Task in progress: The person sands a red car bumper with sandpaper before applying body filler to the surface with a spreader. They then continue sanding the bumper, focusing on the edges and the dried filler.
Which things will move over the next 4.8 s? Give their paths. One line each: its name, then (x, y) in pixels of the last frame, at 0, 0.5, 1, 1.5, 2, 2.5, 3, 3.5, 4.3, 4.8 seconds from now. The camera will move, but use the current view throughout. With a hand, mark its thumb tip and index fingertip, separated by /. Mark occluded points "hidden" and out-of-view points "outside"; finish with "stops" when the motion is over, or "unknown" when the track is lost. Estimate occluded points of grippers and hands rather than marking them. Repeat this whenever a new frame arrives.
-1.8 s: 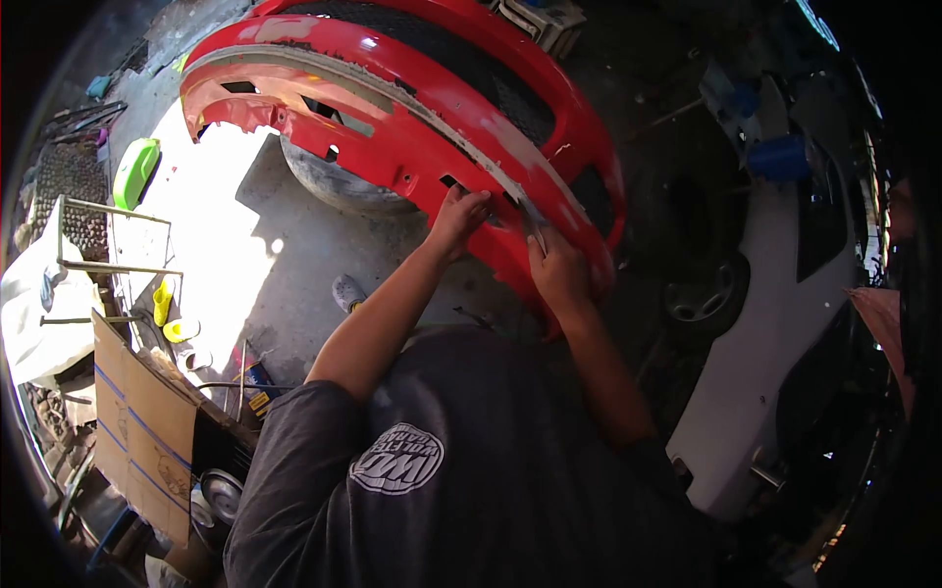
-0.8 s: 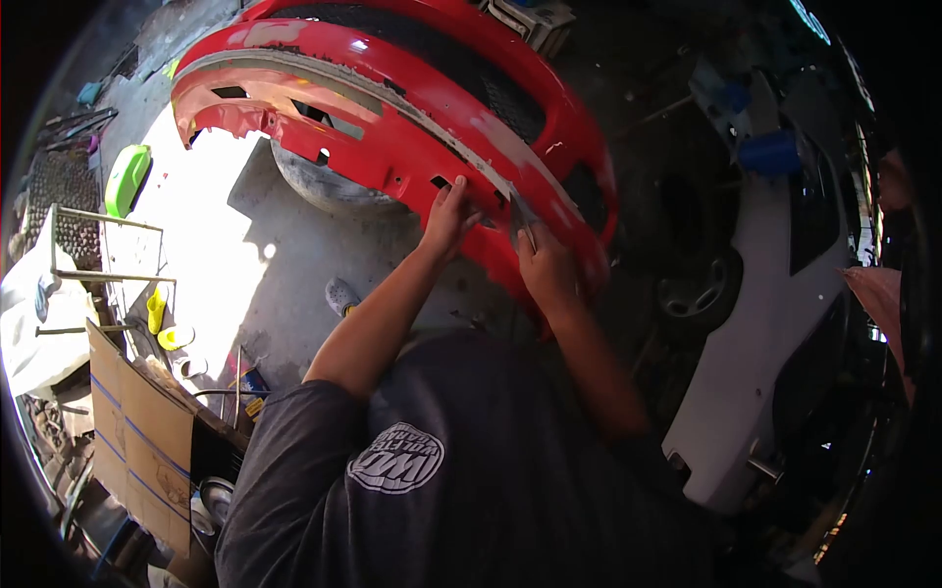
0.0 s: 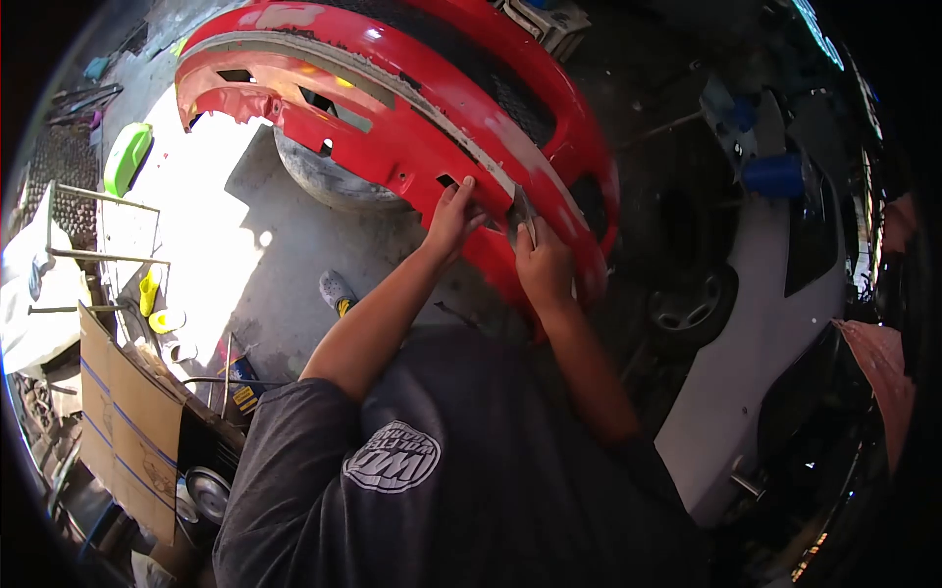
flat metal filler spreader: (521, 216) (527, 220) (520, 209) (485, 220) (343, 244) (290, 234) (276, 197) (453, 171) (490, 181) (497, 228)
small black scrap: hidden hidden hidden (453, 215) (286, 246) (231, 268) (253, 240) hidden hidden hidden
left hand: (467, 178)/(478, 182) (468, 177)/(478, 184) (468, 178)/(477, 184) (454, 225)/(447, 214) (287, 258)/(286, 262) (238, 266)/(237, 264) (220, 240)/(217, 238) (377, 60)/(390, 36) (419, 110)/(482, 78) (419, 108)/(476, 75)
right hand: (523, 229)/(528, 229) (523, 223)/(529, 223) (522, 220)/(527, 218) (478, 226)/(479, 219) (338, 254)/(346, 241) (282, 245)/(302, 229) (277, 207)/(288, 198) (448, 178)/(465, 164) (469, 196)/(512, 198) (491, 224)/(515, 237)

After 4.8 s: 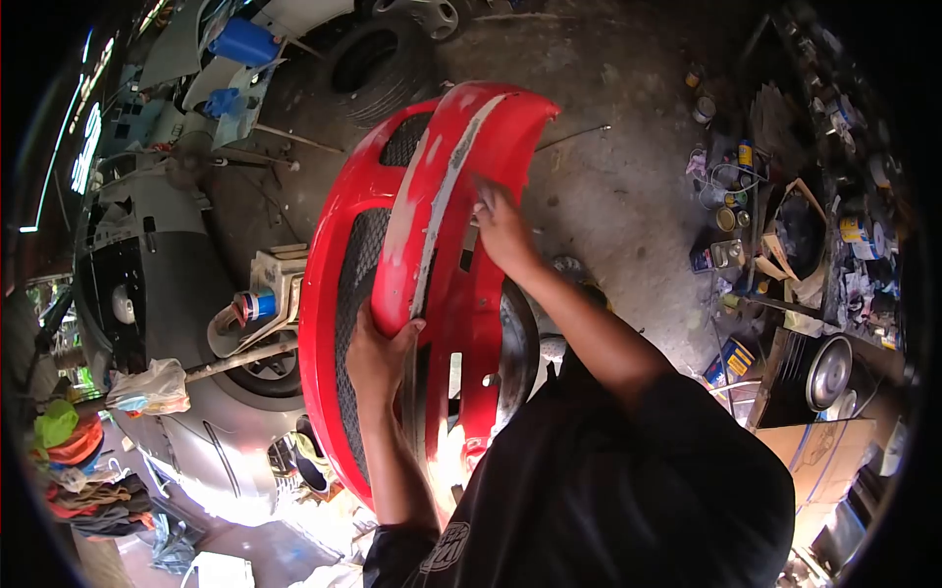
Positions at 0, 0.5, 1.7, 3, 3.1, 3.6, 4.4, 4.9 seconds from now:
flat metal filler spreader: (480, 203) (477, 269) (466, 238) (593, 250) (604, 283) (556, 194) (507, 89) (500, 93)
left hand: (419, 324)/(366, 300) (416, 320)/(367, 297) (417, 319)/(368, 301) (411, 323)/(363, 303) (410, 323)/(362, 303) (406, 321)/(362, 303) (439, 92)/(405, 102) (473, 101)/(446, 101)
right hand: (479, 209)/(477, 184) (477, 255)/(468, 251) (469, 218)/(464, 211) (585, 250)/(585, 235) (593, 273)/(593, 259) (547, 187)/(544, 179) (516, 100)/(503, 82) (510, 102)/(499, 85)

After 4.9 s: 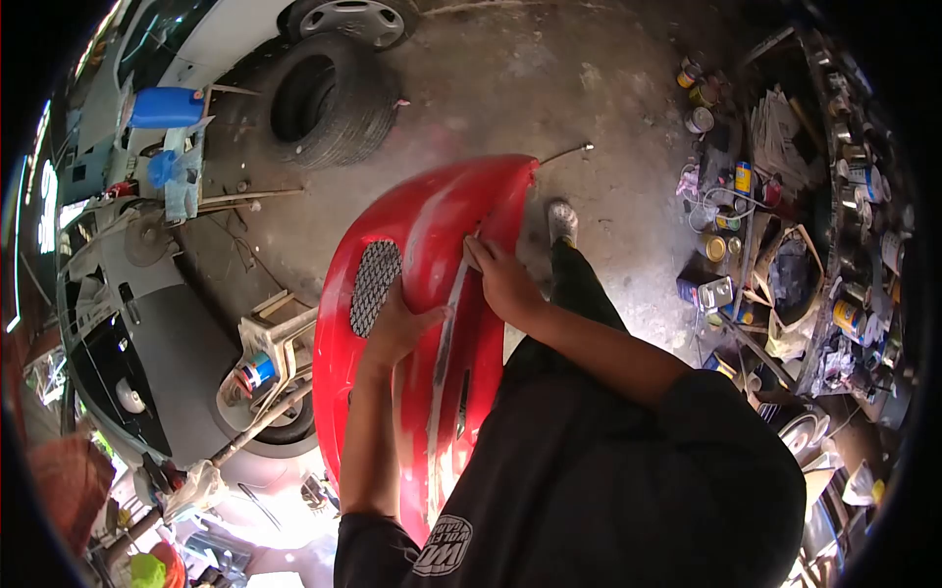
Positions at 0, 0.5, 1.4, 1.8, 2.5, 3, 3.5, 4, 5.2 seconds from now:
flat metal filler spreader: (475, 247) (474, 237) (494, 218) (490, 225) (483, 258) (485, 243) (557, 206) (621, 206) (592, 112)
right hand: (489, 261)/(473, 234) (494, 245)/(478, 219) (501, 240)/(493, 209) (501, 239)/(490, 210) (494, 274)/(484, 241) (492, 264)/(481, 230) (559, 215)/(559, 188) (613, 205)/(610, 189) (588, 108)/(588, 110)

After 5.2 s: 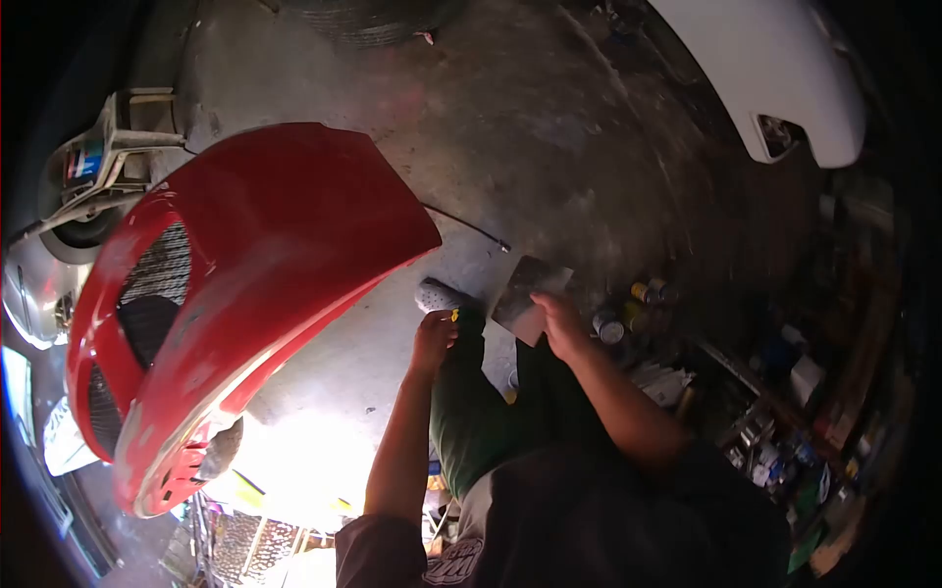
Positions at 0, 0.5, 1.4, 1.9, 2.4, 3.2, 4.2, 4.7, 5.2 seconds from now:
flat metal filler spreader: (531, 298) (488, 212) (450, 251) (437, 262) (440, 262) (423, 283) (469, 242) (464, 243) (451, 259)
left hand: (448, 318)/(452, 313) (377, 244)/(382, 232) (364, 292)/(375, 260) (365, 288)/(383, 261) (364, 289)/(377, 260) (364, 286)/(388, 262) (428, 256)/(411, 253) (417, 260)/(405, 253) (395, 269)/(394, 250)
right hand: (534, 293)/(531, 290) (494, 205)/(492, 203) (450, 257)/(451, 252) (443, 265)/(444, 263) (446, 263)/(445, 262) (431, 275)/(425, 274) (465, 243)/(462, 241) (463, 241)/(457, 240) (452, 258)/(446, 258)

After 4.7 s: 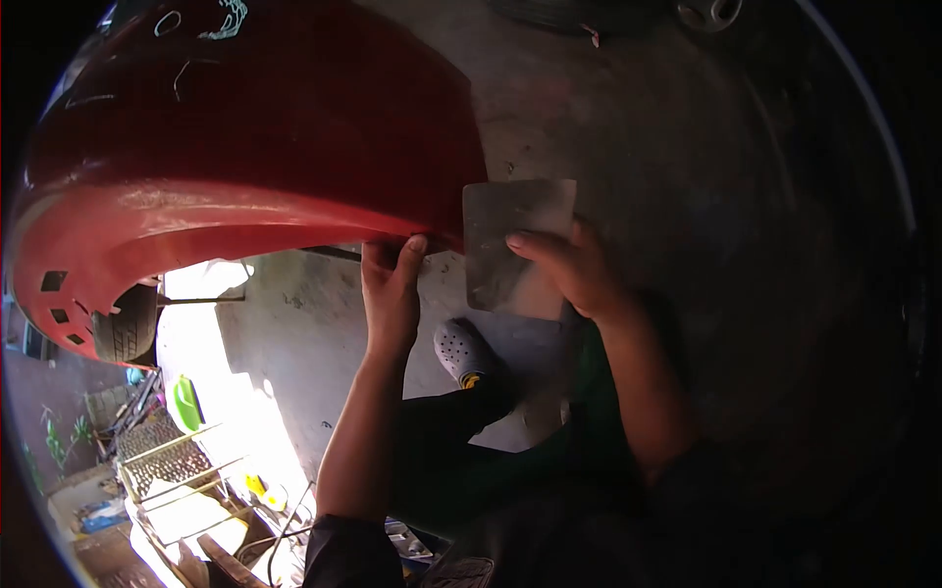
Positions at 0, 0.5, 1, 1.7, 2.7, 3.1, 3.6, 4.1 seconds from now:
flat metal filler spreader: (518, 247) (479, 270) (474, 271) (463, 273) (481, 268) (430, 282) (450, 310) (512, 206)
left hand: (413, 234)/(405, 217) (360, 227)/(393, 208) (363, 227)/(391, 209) (329, 226)/(370, 202) (365, 225)/(398, 216) (352, 232)/(380, 226) (356, 225)/(392, 215) (371, 221)/(385, 203)
right hand: (515, 239)/(507, 235) (480, 266)/(473, 266) (478, 263)/(467, 258) (464, 273)/(453, 271) (486, 250)/(472, 251) (441, 288)/(435, 229) (470, 309)/(480, 314) (508, 218)/(510, 203)

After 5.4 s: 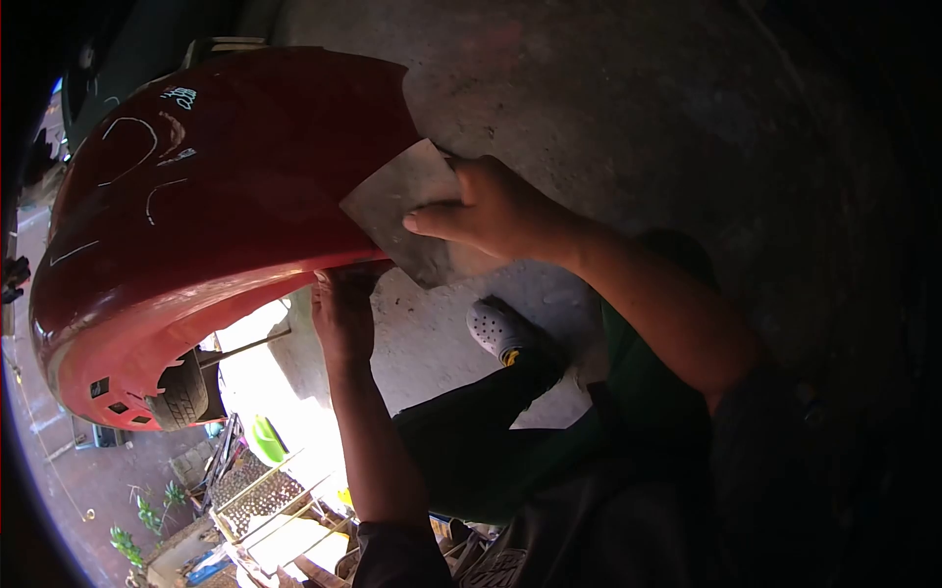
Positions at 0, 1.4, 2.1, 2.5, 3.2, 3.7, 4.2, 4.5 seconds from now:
flat metal filler spreader: (417, 213) (396, 279) (546, 165) (556, 171) (285, 431) outside outside (123, 548)
left hand: (298, 271)/(346, 238) (366, 270)/(360, 248) (375, 255)/(352, 237) (336, 265)/(345, 243) (553, 343)/(427, 216) outside outside (172, 583)/(179, 576)
right hand: (413, 224)/(423, 206) (414, 279)/(399, 269) (533, 142)/(533, 139) (538, 139)/(541, 124) (642, 144)/(643, 122) outside/(147, 570) outside/(138, 580) (123, 560)/(126, 542)

